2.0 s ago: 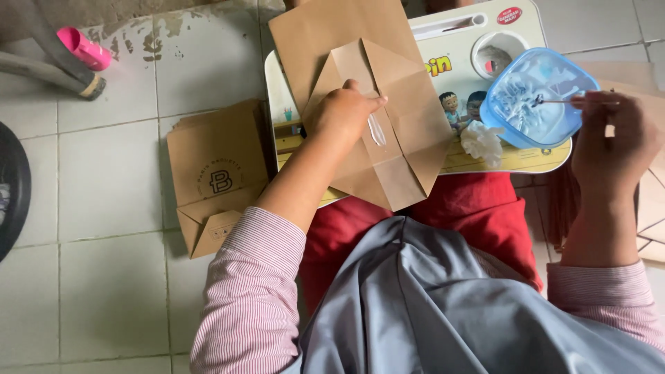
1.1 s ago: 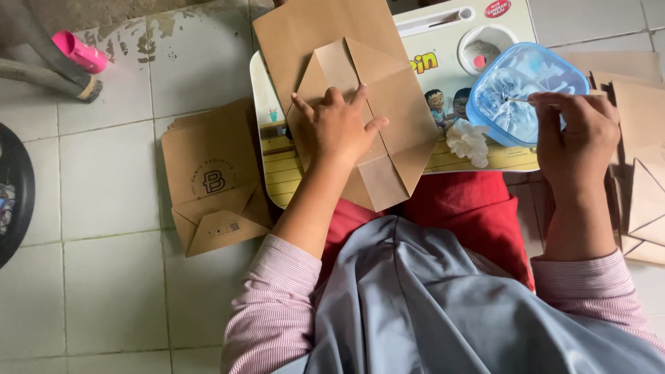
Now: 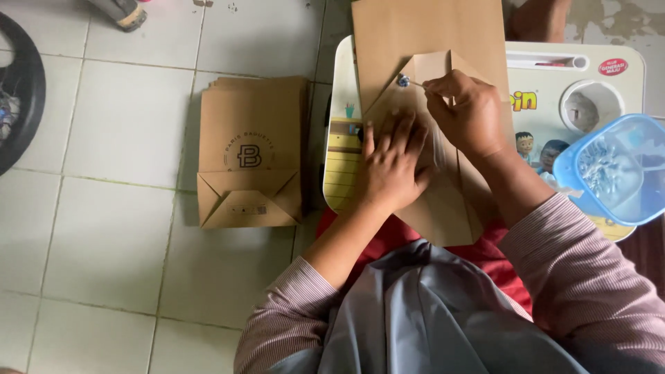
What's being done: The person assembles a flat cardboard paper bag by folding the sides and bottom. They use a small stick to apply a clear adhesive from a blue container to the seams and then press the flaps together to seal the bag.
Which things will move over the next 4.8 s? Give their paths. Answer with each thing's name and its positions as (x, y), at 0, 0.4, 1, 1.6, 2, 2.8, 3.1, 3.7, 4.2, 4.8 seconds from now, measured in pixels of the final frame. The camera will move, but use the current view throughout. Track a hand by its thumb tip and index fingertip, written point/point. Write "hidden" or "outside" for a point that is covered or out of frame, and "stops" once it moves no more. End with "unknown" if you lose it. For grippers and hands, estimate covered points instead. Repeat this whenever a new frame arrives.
small glue applicator stick: (426, 87) (412, 93) (384, 116) (407, 104) (416, 96) (429, 84) (395, 112) (436, 72) outside (639, 161)
left hand: (429, 172)/(426, 129) (428, 168)/(424, 130) (427, 153)/(419, 120) (430, 156)/(423, 121) (432, 154)/(424, 119) (433, 155)/(425, 119) (428, 149)/(420, 124) (434, 155)/(425, 120) (440, 157)/(431, 121) (437, 160)/(429, 123)
right hand: (429, 91)/(433, 90) (415, 103)/(420, 105) (395, 124)/(398, 128) (430, 104)/(425, 109) (438, 94)/(431, 99) (446, 91)/(439, 90) (411, 114)/(408, 113) (460, 83)/(449, 85) outside (657, 179)/(648, 169)

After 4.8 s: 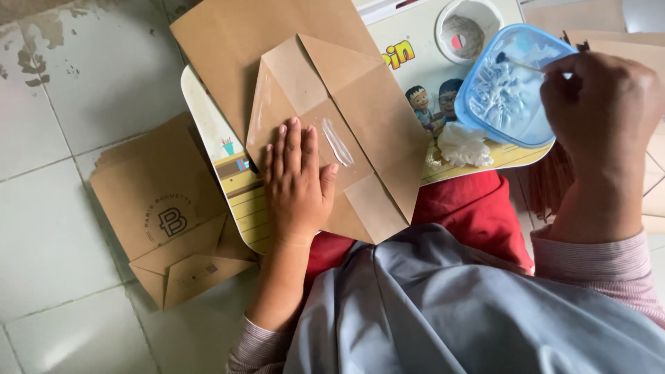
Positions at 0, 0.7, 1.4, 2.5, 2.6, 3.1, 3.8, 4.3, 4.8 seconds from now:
brown paper bag: (306, 102) (301, 103) (301, 111) (304, 106) (303, 105) (301, 110) stops
small glue applicator stick: (535, 69) (419, 77) (293, 69) (368, 54) (368, 55) (336, 47) (361, 54) (334, 43) (390, 59)
right hand: (558, 81)/(547, 73) (459, 85)/(444, 85) (312, 70)/(307, 72) (391, 56)/(379, 54) (391, 59)/(379, 58) (366, 48)/(349, 49) (389, 53)/(376, 57) (359, 41)/(349, 44) (421, 54)/(411, 58)

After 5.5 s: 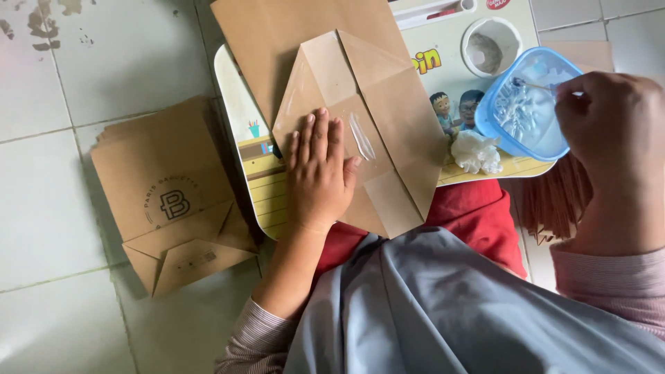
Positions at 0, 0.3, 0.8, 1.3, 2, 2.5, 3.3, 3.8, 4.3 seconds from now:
small glue applicator stick: (547, 88) (544, 88) (558, 77) (428, 66) (371, 33) (398, 47) (370, 32) (428, 57) (560, 107)
left hand: (358, 156)/(338, 119) (358, 156)/(338, 119) (358, 155)/(337, 120) (356, 156)/(335, 123) (350, 154)/(333, 122) (352, 155)/(333, 123) (352, 154)/(334, 122) (352, 153)/(333, 122) (340, 155)/(338, 120)
right hand: (571, 97)/(560, 93) (562, 97)/(552, 90) (574, 89)/(562, 83) (454, 63)/(441, 66) (393, 29)/(383, 33) (423, 40)/(415, 46) (391, 29)/(384, 32) (454, 43)/(444, 52) (579, 113)/(577, 109)

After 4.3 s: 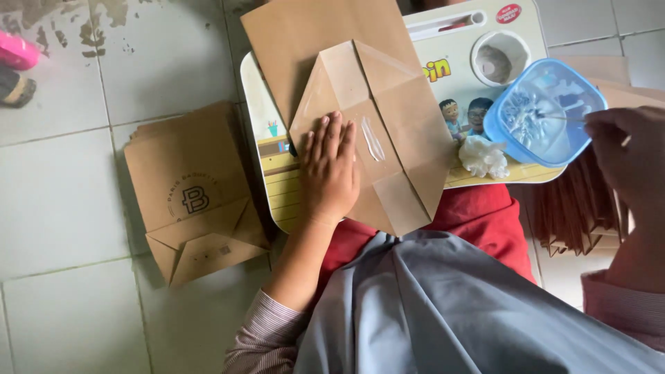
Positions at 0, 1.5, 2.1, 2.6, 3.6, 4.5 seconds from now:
brown paper bag: (351, 102) (356, 103) (355, 104) (355, 102) (363, 70) (354, 79)
small glue applicator stick: (572, 118) (580, 143) (580, 143) (580, 143) (564, 138) (492, 146)
left hand: (353, 156)/(352, 123) (367, 153)/(338, 124) (361, 152)/(363, 112) (368, 150)/(362, 112) (406, 136)/(396, 97) (417, 154)/(410, 112)
right hand: (590, 124)/(589, 120) (395, 134)/(392, 105) (369, 147)/(370, 99) (396, 162)/(403, 116) (570, 137)/(584, 147) (497, 144)/(510, 151)

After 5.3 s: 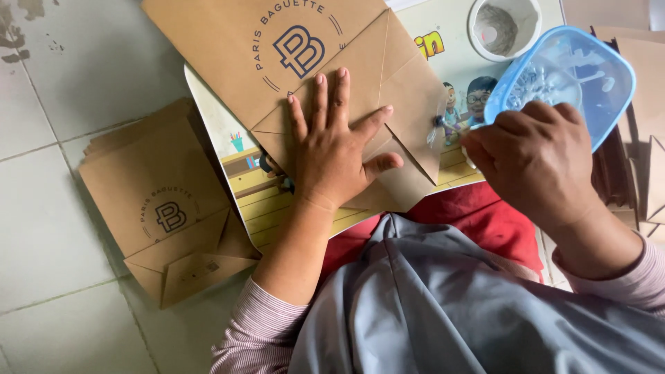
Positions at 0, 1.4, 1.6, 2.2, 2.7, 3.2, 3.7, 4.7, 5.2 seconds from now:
brown paper bag: (317, 75) (319, 75) (321, 73) (321, 74) (324, 74) (324, 74) (320, 80) (324, 92) (325, 98)
small glue applicator stick: (468, 129) (464, 188) (462, 171) (461, 187) (605, 107) (591, 100) (468, 200) (398, 209) (344, 205)
left hand: (405, 162)/(390, 106) (405, 159)/(391, 106) (406, 160)/(390, 106) (406, 152)/(391, 106) (408, 154)/(392, 106) (407, 160)/(392, 105) (402, 159)/(389, 107) (390, 142)/(386, 98) (363, 132)/(370, 87)
right hand: (469, 125)/(500, 154) (468, 188)/(479, 197) (466, 171)/(478, 180) (465, 190)/(475, 195) (603, 114)/(607, 126) (591, 102)/(601, 102) (476, 198)/(485, 199) (393, 216)/(408, 211) (345, 205)/(364, 204)

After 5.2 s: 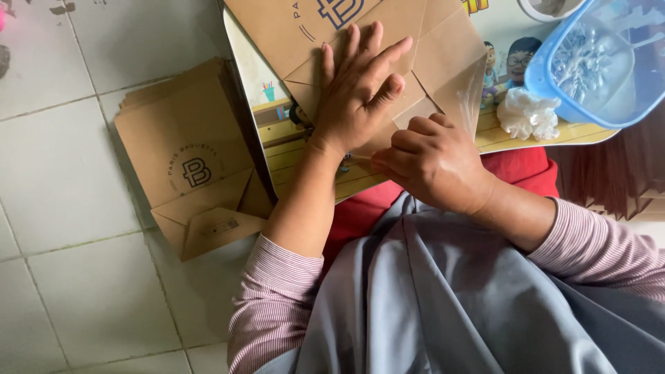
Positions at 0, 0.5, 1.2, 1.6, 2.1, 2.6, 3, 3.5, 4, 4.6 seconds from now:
brown paper bag: (362, 47) (361, 50) (360, 48) (362, 43) (363, 39) (372, 38) (382, 37) (370, 21) (372, 6) (371, 26)
small glue applicator stick: (371, 160) (407, 166) (459, 178) (450, 176) (528, 186) (633, 99) (651, 95) stops
left hand: (399, 81)/(408, 41) (402, 87)/(406, 44) (402, 88)/(403, 47) (404, 88)/(403, 47) (406, 88)/(404, 49) (410, 104)/(407, 54) (388, 80)/(399, 37) (312, 33)/(367, 1) (407, 97)/(393, 42) (452, 169)/(440, 109)
right hand: (372, 160)/(391, 161) (411, 164)/(412, 165) (466, 182)/(460, 179) (455, 181)/(453, 174) (537, 191)/(537, 182) (634, 107)/(640, 98) (436, 199)/(435, 172) (391, 148)/(385, 97) (408, 136)/(408, 89) (497, 122)/(486, 116)

